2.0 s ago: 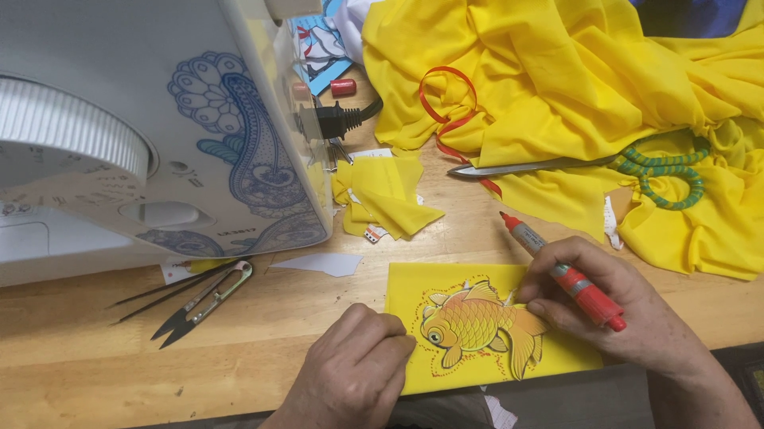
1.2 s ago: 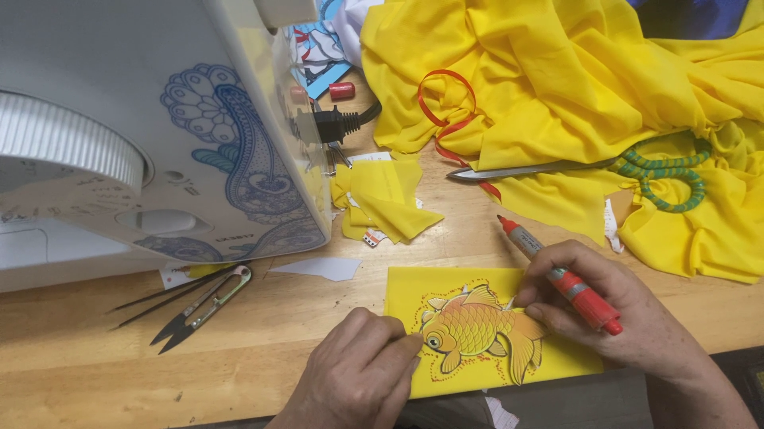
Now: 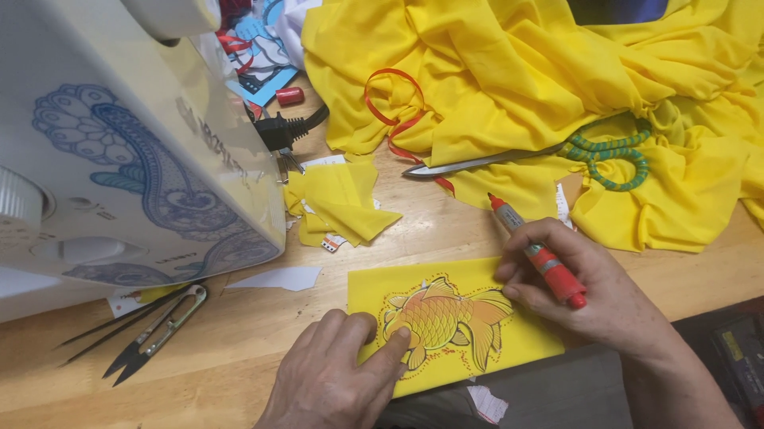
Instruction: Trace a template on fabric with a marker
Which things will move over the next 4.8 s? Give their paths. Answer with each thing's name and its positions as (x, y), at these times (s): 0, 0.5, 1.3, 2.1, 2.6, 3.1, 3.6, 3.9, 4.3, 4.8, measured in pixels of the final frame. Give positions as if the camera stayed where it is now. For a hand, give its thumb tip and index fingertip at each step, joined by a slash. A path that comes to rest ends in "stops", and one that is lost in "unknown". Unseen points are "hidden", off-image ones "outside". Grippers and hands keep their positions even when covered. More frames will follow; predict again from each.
red marker: (537, 251) (539, 249) (533, 252) (545, 260) (551, 258) (565, 256) (584, 266) (594, 290) (583, 292) (545, 333)
paper goldfish template: (444, 321) (446, 320) (443, 323) (440, 323) (317, 340) (297, 339) (278, 324) stops
rectangular yellow fabric piece with traced outline: (454, 322) (454, 322) (454, 322) (454, 322) (454, 322) (454, 322) (447, 303) (444, 300) (443, 305) (440, 308)
left hand: (404, 357)/(404, 331) (405, 364)/(400, 330) (435, 355)/(416, 311) (411, 352)/(407, 347) (284, 384)/(286, 373) (273, 381)/(276, 363) (383, 405)/(384, 390) (384, 387)/(389, 383) (385, 371)/(381, 375) (391, 370)/(387, 379)
right hand: (508, 290)/(509, 259) (507, 289)/(510, 256) (504, 294)/(505, 255) (512, 300)/(509, 266) (517, 302)/(516, 265) (535, 306)/(528, 262) (549, 321)/(551, 275) (557, 335)/(560, 298) (552, 331)/(553, 301) (487, 380)/(515, 354)

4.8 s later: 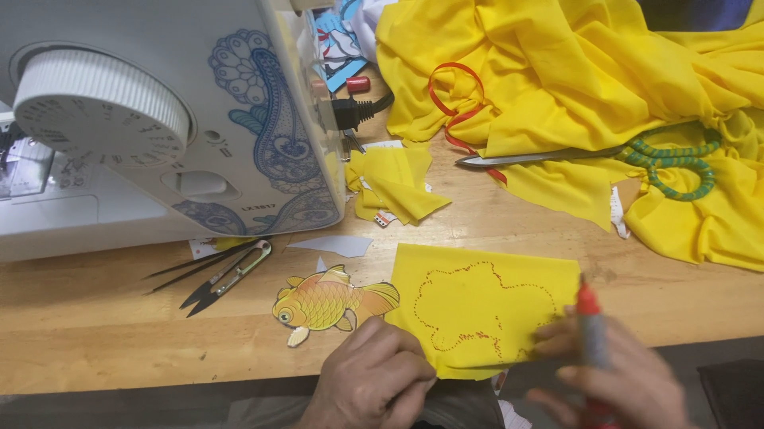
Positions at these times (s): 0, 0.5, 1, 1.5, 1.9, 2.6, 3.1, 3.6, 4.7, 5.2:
red marker: (592, 354) (513, 349) (621, 280) (617, 154) (623, 178) (603, 253) (598, 264) (601, 265) (597, 260) (629, 254)
paper goldfish template: (331, 304) (331, 304) (331, 304) (331, 304) (331, 304) (331, 304) (331, 304) (330, 311) hidden (495, 279)
rectangular yellow fabric piece with traced outline: (487, 311) (484, 306) (487, 306) (490, 253) (495, 268) (499, 289) (493, 293) (492, 287) stops
curved white paper scrap: (321, 265) (321, 265) (321, 265) (321, 265) (321, 265) (321, 265) (321, 265) (321, 265) hidden (481, 318)
left hand: (430, 366)/(425, 374) (436, 364)/(430, 369) (438, 243)/(438, 244) (423, 156)/(434, 152) (466, 325)/(460, 310) (449, 356)/(435, 310) (444, 358)/(423, 296) (351, 386)/(329, 353) unknown
right hand: (524, 393)/(558, 370) (472, 376)/(488, 370) (560, 317)/(587, 273) (566, 188)/(592, 153) (570, 207)/(585, 188) (549, 295)/(571, 248) (544, 299)/(566, 261) (549, 297)/(571, 260) (545, 290)/(566, 255) (586, 292)/(610, 253)

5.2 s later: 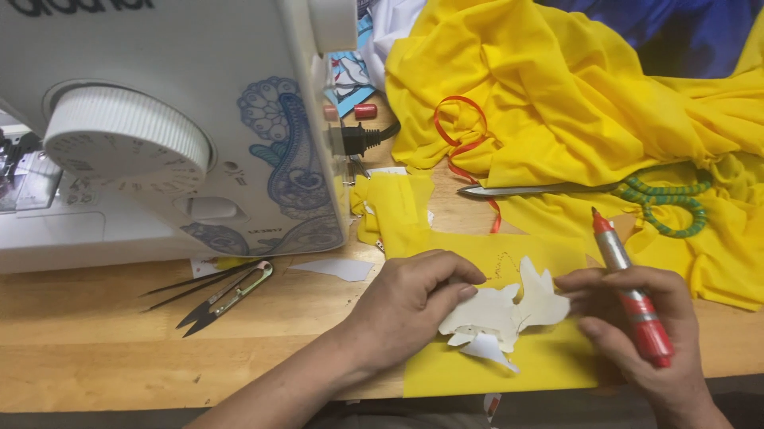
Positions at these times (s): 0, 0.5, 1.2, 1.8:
red marker: (630, 290) (625, 286) (631, 286) (613, 285)
curved white paper scrap: (486, 349) (505, 357) (316, 296) (324, 294)
left hand: (470, 291)/(479, 285) (494, 362)/(490, 328) (335, 340)/(344, 308) (426, 378)/(431, 365)
right hand: (588, 325)/(612, 288) (574, 325)/(606, 284) (578, 323)/(609, 281) (564, 318)/(588, 284)

